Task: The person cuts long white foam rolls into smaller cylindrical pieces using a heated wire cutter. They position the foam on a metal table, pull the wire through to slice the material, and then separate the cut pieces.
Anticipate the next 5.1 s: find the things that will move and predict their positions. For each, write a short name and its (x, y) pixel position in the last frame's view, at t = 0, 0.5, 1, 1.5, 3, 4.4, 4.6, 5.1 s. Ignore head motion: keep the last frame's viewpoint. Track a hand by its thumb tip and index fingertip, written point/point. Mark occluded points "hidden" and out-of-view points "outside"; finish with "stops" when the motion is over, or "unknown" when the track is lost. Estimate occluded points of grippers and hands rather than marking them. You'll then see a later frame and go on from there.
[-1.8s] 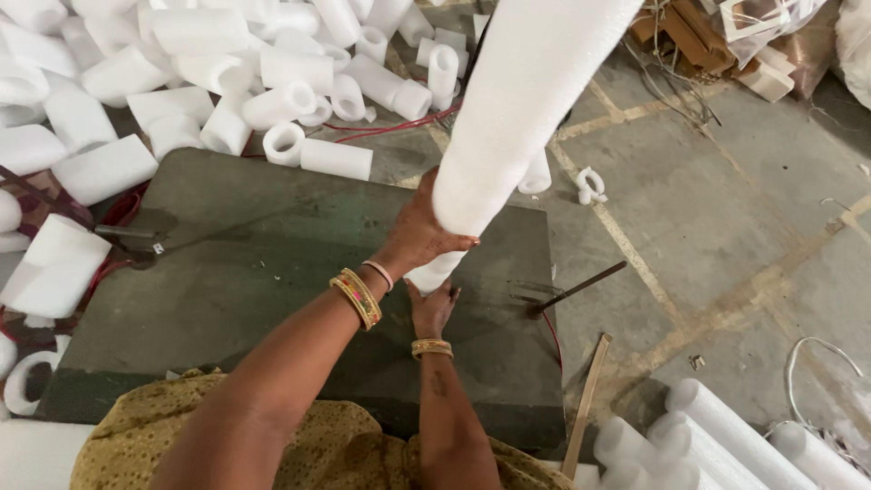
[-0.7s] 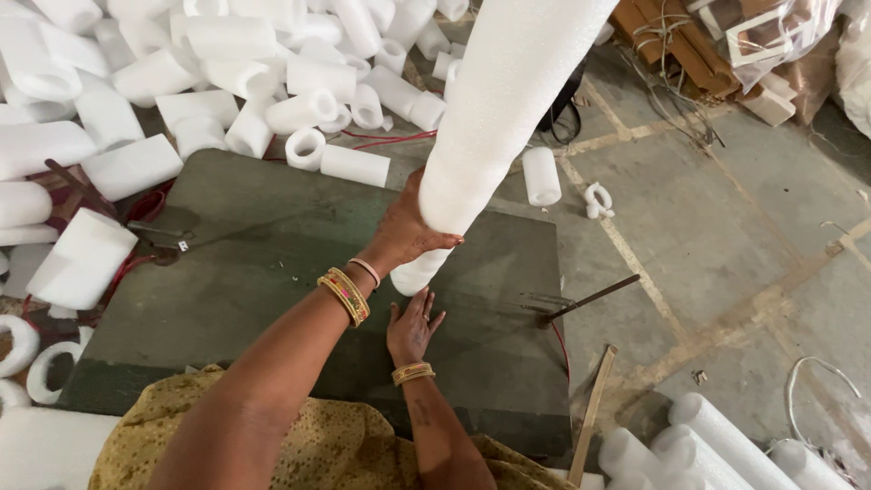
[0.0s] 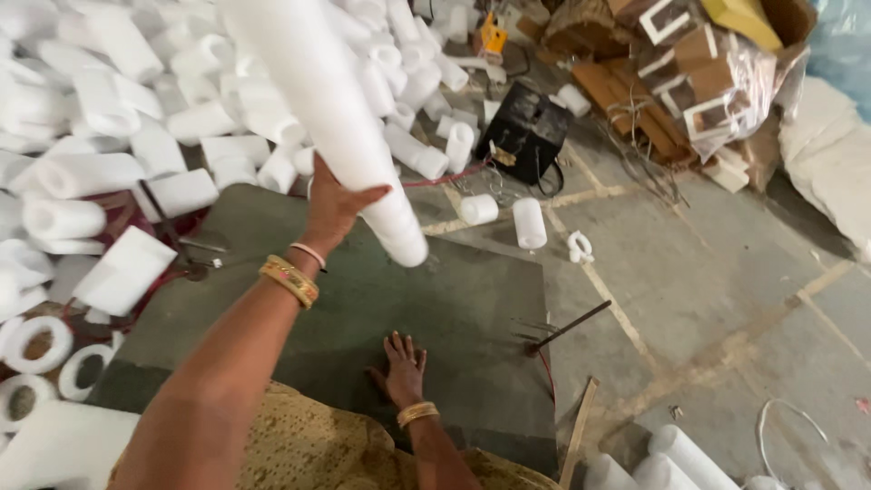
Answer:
long white foam tube: (331, 109) outside outside outside outside (578, 196) (579, 190) (543, 166)
left hand: (386, 189)/(353, 143) (68, 356)/(98, 322) outside outside outside (450, 396)/(450, 299) (469, 348)/(466, 263) (455, 298)/(452, 226)
right hand: (369, 349)/(391, 317) (316, 402)/(337, 337) (274, 462)/(280, 400) outside/(304, 469) (232, 278)/(288, 195) (378, 385)/(427, 377) (394, 345)/(440, 343) (386, 308)/(425, 307)

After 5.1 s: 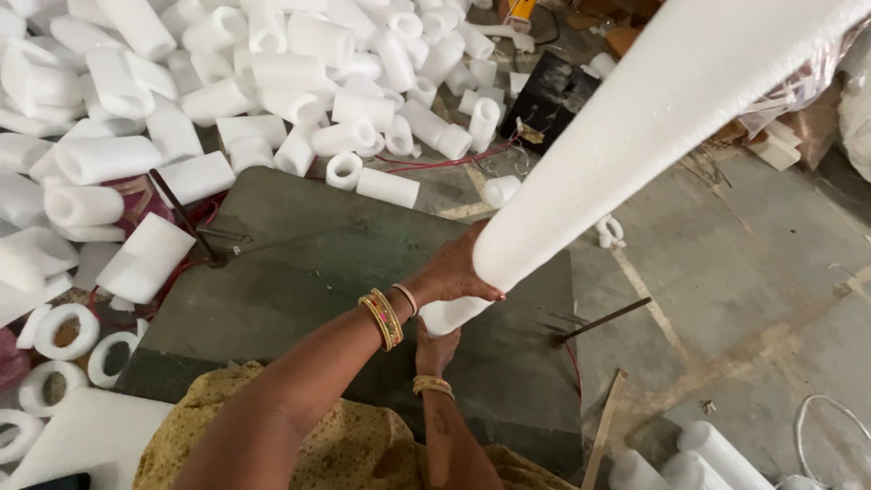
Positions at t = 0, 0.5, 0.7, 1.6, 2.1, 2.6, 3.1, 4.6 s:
long white foam tube: (612, 143) (497, 119) (475, 114) (526, 148) (574, 161) (594, 163) (596, 163) outside
left hand: (503, 303)/(498, 215) (435, 250)/(424, 170) (427, 240)/(411, 163) (500, 244)/(481, 172) (539, 253)/(518, 186) (555, 254)/(538, 186) (553, 259)/(534, 187) outside
right hand: (416, 305)/(457, 302) (363, 269)/(416, 264) (357, 263)/(409, 256) (417, 272)/(467, 268) (451, 278)/(499, 276) (463, 277)/(509, 278) (458, 290)/(504, 285) (311, 467)/(354, 382)

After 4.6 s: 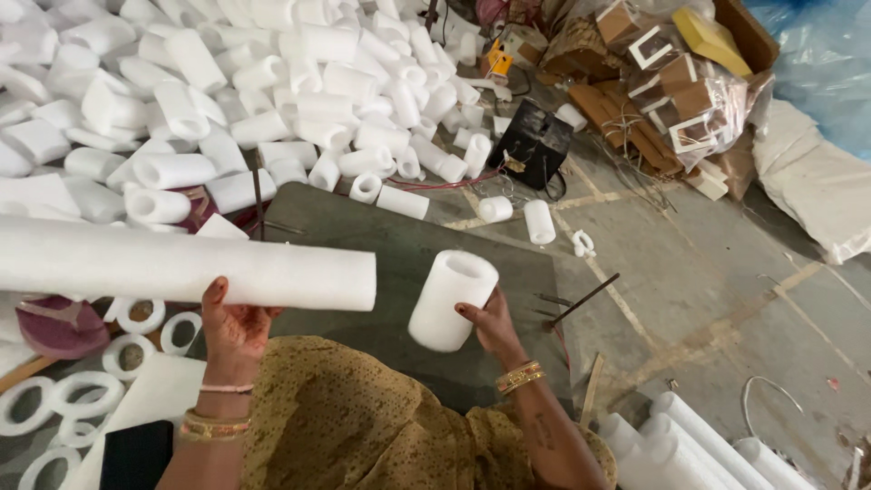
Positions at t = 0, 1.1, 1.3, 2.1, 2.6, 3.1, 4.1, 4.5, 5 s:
long white foam tube: (184, 267) (264, 159) (424, 173) (626, 180) (590, 176) (535, 155) (517, 163) (535, 169) (550, 174)
left hand: (220, 272)/(239, 267) (388, 293)/(359, 257) (450, 296)/(418, 254) (551, 280)/(544, 230) (530, 257)/(524, 210) (498, 232)/(487, 186) (504, 219)/(488, 179) (521, 224)/(505, 184) (534, 230)/(518, 189)
right hand: (455, 306)/(468, 267) (366, 331)/(394, 284) (408, 325)/(441, 295) (494, 286)/(522, 287) (479, 266)/(505, 266) (449, 250)/(474, 248) (450, 245)/(479, 247) (466, 249)/(495, 252) (478, 254)/(504, 253)

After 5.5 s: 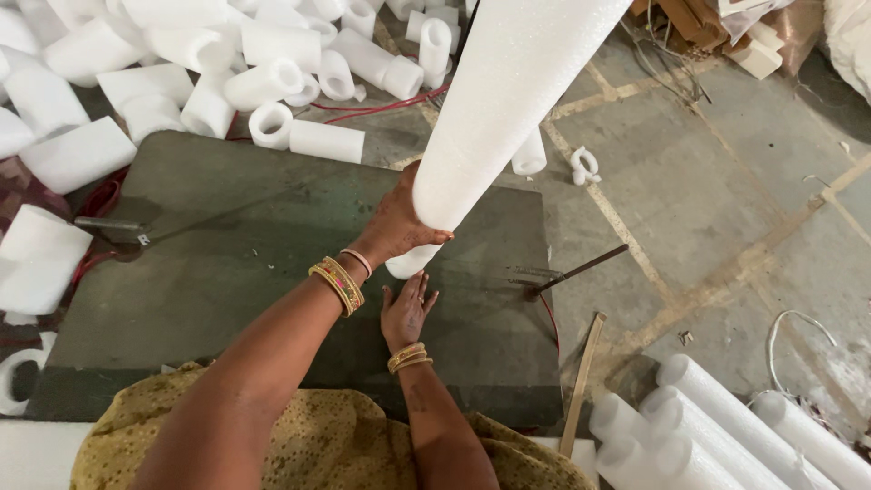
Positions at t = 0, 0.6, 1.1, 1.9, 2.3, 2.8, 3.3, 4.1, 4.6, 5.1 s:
long white foam tube: (493, 116) (472, 104) (457, 99) (429, 15) outside outside outside outside outside (358, 373)
left hand: (454, 240)/(428, 158) (436, 238)/(406, 156) (428, 240)/(395, 153) (408, 232)/(366, 143) (317, 222)/(221, 121) outside/(32, 462) outside outside outside/(60, 465) outside/(263, 466)
right hand: (383, 277)/(423, 258) (369, 287)/(404, 261) (362, 292)/(394, 260) (345, 311)/(374, 274) (317, 379)/(353, 327) outside/(261, 473) outside/(304, 437) outside outside/(188, 407) outside/(323, 419)

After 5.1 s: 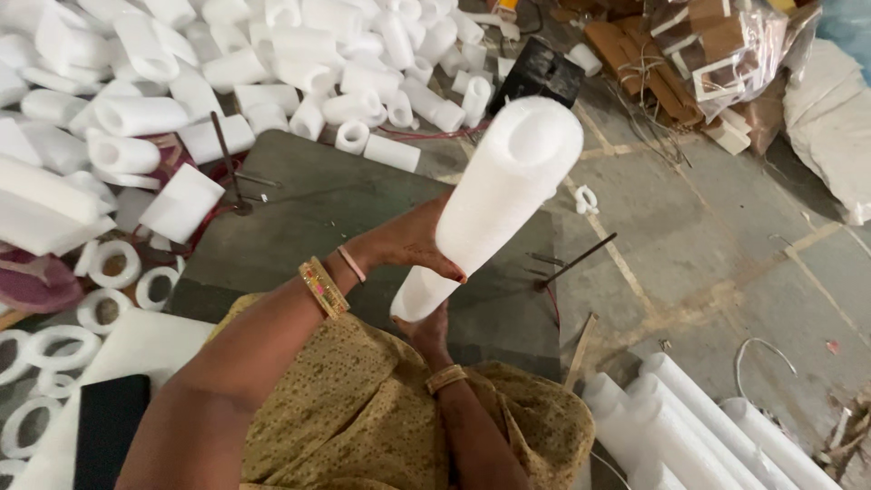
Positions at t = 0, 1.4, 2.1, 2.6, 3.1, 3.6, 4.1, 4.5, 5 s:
long white foam tube: (487, 201) (520, 164) (497, 137) (473, 117) (451, 110) (476, 115) (507, 124) (516, 126) (507, 119)
left hand: (460, 283)/(479, 190) (493, 210)/(497, 163) (473, 184)/(467, 145) (453, 168)/(445, 125) (444, 163)/(433, 125) (468, 166)/(457, 127) (490, 171)/(480, 135) (495, 175)/(485, 136) (489, 172)/(479, 136)
right hand: (387, 308)/(433, 272) (434, 232)/(475, 231) (416, 213)/(451, 211) (399, 203)/(438, 199) (392, 204)/(430, 198) (412, 205)/(452, 203) (432, 209)/(473, 209) (441, 210)/(478, 212) (439, 220)/(465, 211)

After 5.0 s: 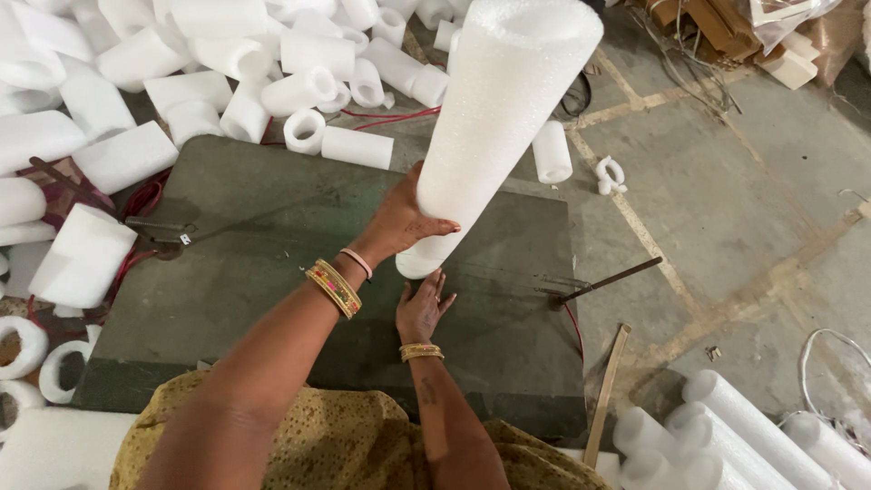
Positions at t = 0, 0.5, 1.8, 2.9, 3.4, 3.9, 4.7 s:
long white foam tube: (487, 136) (465, 131) outside outside (194, 402) (332, 433) (485, 314)
left hand: (461, 231)/(443, 165) (445, 228)/(423, 157) (27, 452)/(42, 401) outside outside/(197, 442) outside/(402, 339) (535, 305)/(583, 258)
right hand: (407, 274)/(443, 257) (399, 281)/(425, 257) (299, 442)/(340, 363) outside/(138, 358) outside/(248, 471) (309, 472)/(387, 395) (410, 335)/(471, 315)

